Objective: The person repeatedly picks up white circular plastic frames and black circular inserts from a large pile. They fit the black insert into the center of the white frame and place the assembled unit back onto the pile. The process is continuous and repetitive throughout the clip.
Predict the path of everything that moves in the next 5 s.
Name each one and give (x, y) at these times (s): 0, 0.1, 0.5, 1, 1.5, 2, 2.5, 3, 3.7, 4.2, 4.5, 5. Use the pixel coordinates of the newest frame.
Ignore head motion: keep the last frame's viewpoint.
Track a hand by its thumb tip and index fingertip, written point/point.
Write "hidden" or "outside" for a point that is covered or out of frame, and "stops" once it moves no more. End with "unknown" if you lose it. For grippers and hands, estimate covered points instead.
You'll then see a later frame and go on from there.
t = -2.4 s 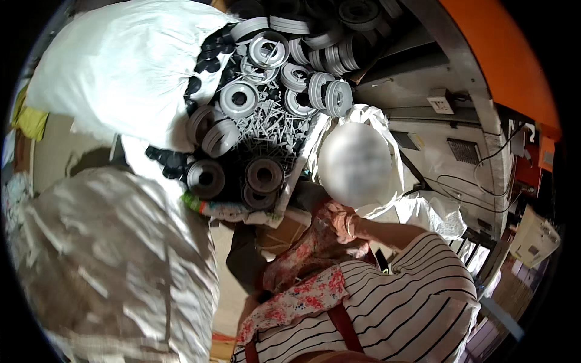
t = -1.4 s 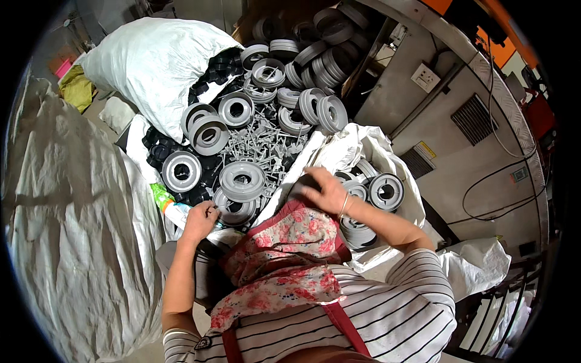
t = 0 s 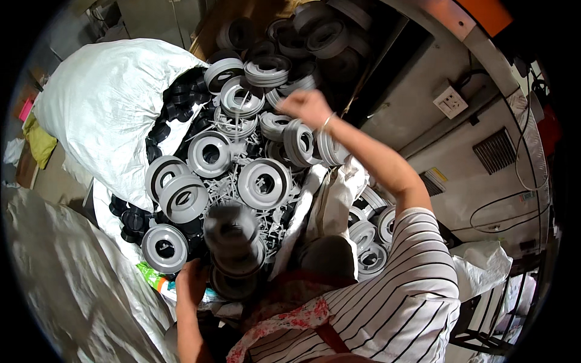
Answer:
grey-white circular plastic frame: hidden hidden hidden hidden hidden hidden (175, 241) (161, 240) (166, 243) (163, 243) (169, 235) (166, 241)
grey-white circular plastic frame: hidden hidden hidden hidden hidden hidden hidden hidden hidden (221, 104) (226, 144) (226, 144)
left hand: (205, 271)/(201, 262) (205, 272)/(201, 264) (206, 272)/(202, 260) (199, 266)/(194, 257) (197, 266)/(192, 256) (191, 267)/(186, 258) (185, 272)/(180, 263) (176, 258)/(149, 250) (172, 254)/(159, 249) (179, 257)/(164, 248) (185, 259)/(170, 247) (183, 249)/(168, 236)
right hand: (278, 109)/(283, 110) (303, 75)/(319, 71) (310, 66)/(318, 61) (221, 161)/(232, 154) (348, 54)/(356, 52) (213, 165)/(205, 133) (335, 55)/(345, 56) (256, 128)/(259, 107) (325, 70)/(337, 64) (247, 110)/(247, 78) (339, 89)/(350, 79) (262, 104)/(267, 74)

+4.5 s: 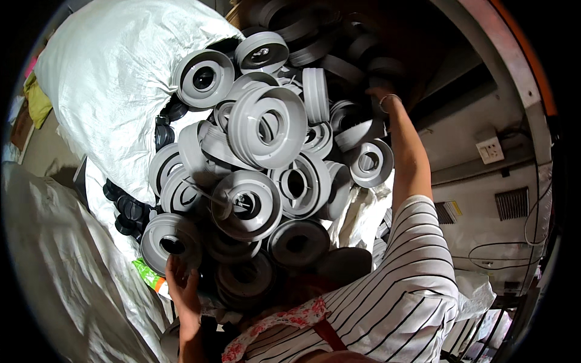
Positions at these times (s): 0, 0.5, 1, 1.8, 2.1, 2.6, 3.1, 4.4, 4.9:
open white woven sack: (365, 222) (365, 222) (365, 222) (370, 248) (383, 248) (384, 244) (383, 229) (388, 252) (388, 252)
grey-white circular plastic frame: (171, 243) (164, 246) (173, 248) (163, 251) (163, 251) (163, 251) (163, 251) (170, 228) (120, 257)
grey-white circular plastic frame: hidden (293, 73) (308, 97) (308, 97) (308, 97) (308, 97) (308, 97) hidden hidden
left hand: (191, 272)/(171, 255) (185, 255)/(166, 239) (207, 264)/(186, 243) (339, 238)/(332, 224) (334, 226)/(328, 227) (329, 219)/(321, 219) (331, 233)/(327, 230) (153, 245)/(156, 245) (105, 266)/(106, 256)
right hand: (365, 90)/(376, 82) (309, 101)/(316, 65) (367, 232)/(352, 233) (406, 229)/(410, 232) (447, 216)/(445, 222) (436, 224)/(441, 220) (365, 136)/(363, 141) (293, 321)/(272, 308) (371, 298)/(367, 300)

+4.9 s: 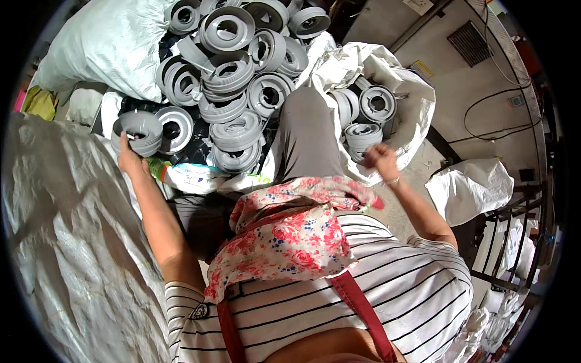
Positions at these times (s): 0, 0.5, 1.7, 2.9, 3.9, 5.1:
grey-white circular plastic frame: (138, 133) (159, 140) (178, 155) (199, 150) (188, 147) (145, 124)
grey-white circular plastic frame: (172, 129) (172, 129) (172, 129) (172, 129) (172, 129) (185, 158)
black round insert: hidden hidden (183, 139) (212, 127) (200, 142) (145, 123)
left hand: (124, 134)/(126, 134) (174, 142)/(159, 146) (184, 157)/(184, 158) (182, 155)/(194, 149) (186, 154)/(187, 146) (174, 160)/(180, 154)
right hand: (367, 149)/(365, 155) (251, 90)/(250, 83) (190, 134)/(172, 133) (209, 143)/(202, 112) (192, 155)/(193, 137) (204, 124)/(203, 124)

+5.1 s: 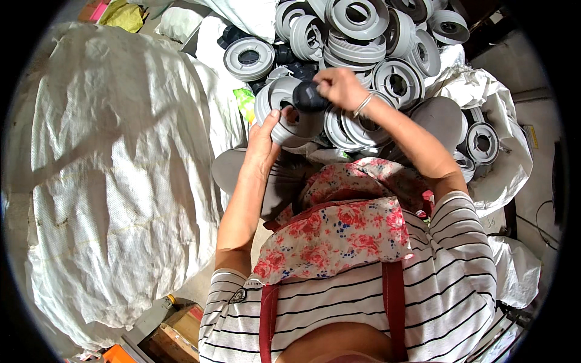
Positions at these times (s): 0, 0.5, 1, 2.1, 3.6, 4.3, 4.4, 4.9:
grey-white circular plastic frame: (288, 112) (293, 114) (288, 112) (291, 118) (314, 128) stops
grey-white circular plastic frame: hidden hidden hidden hidden (235, 89) (273, 85) (271, 86) (281, 98)
black round insert: (310, 96) (300, 116) (300, 110) (304, 119) (312, 126) stops
black round insert: hidden hidden hidden hidden (273, 85) (281, 81) (281, 84) (290, 100)
left hand: (274, 110)/(281, 104) (273, 109)/(285, 107) (284, 119)/(288, 107) (283, 121)/(291, 110) (249, 83)/(246, 81) (247, 91)/(269, 88) (251, 93)/(272, 92) (260, 98)/(273, 95)
right hand: (320, 84)/(317, 82) (307, 129)/(288, 102) (302, 122)/(293, 101) (310, 130)/(302, 107) (282, 84)/(284, 77) (279, 82)/(279, 66) (286, 98)/(278, 68) (302, 110)/(277, 86)

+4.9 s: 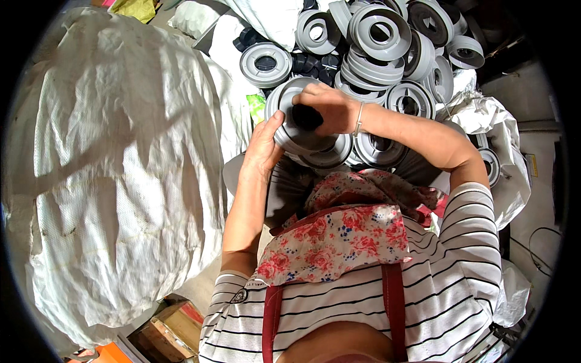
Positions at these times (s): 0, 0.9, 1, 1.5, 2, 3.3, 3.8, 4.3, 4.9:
grey-white circular plastic frame: (300, 115) (284, 105) (286, 104) (287, 111) (299, 125) (279, 110) (278, 116) stops
grey-white circular plastic frame: (317, 32) (317, 32) (317, 32) (317, 32) (317, 32) (316, 29) (270, 65) (255, 54) (295, 63)
black round insert: (307, 116) (297, 105) (301, 101) (300, 111) (305, 125) (279, 108) hidden hidden hidden
left hand: (279, 112)/(290, 109) (294, 124)/(292, 119) (297, 126)/(294, 121) (282, 117)/(288, 113) (276, 114)/(290, 114) (291, 102)/(287, 93) (268, 73)/(272, 71) (269, 60)/(261, 56) (285, 71)/(294, 73)
right hand: (318, 127)/(296, 101) (293, 111)/(303, 114) (291, 106)/(303, 113) (307, 126)/(297, 100) (320, 133)/(291, 116) (303, 49)/(312, 44) (302, 73)/(305, 72) (310, 59)/(313, 57) (304, 82)/(303, 48)

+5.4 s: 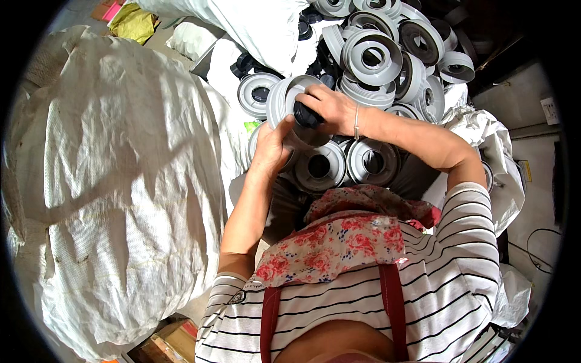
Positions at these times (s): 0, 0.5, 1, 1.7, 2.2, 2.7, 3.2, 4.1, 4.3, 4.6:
grey-white circular plastic frame: (298, 111) (291, 104) (241, 119) (239, 120) (239, 120) (239, 120) (239, 120) hidden hidden hidden
grey-white circular plastic frame: (371, 57) (371, 57) (343, 68) (249, 95) (287, 93) (295, 108) (285, 109) (233, 119) stops
grey-white circular plastic frame: (333, 44) (333, 44) (333, 44) (333, 44) (333, 44) (333, 44) (333, 44) (326, 49) (275, 68) (265, 76)
black round insert: (308, 113) (305, 110) (242, 119) (243, 119) (243, 120) (243, 120) (243, 120) hidden hidden hidden
black round insert: hidden hidden hidden (300, 89) (296, 92) (304, 105) (299, 108) (232, 119) stops
left hand: (287, 116)/(293, 112) (303, 124)/(295, 112) (284, 106)/(273, 93) (254, 93)/(254, 92) (278, 102)/(286, 109) (285, 112)/(291, 114) (292, 123)/(289, 112) (275, 87)/(280, 88) (268, 85)/(272, 84) (286, 90)/(276, 86)
right hand: (318, 125)/(297, 98) (303, 102)/(308, 115) (358, 43)/(355, 35) (307, 88)/(312, 82) (298, 105)/(295, 76) (305, 124)/(301, 92) (295, 124)/(309, 114) (324, 64)/(328, 60) (295, 89)/(294, 85) (315, 81)/(318, 75)

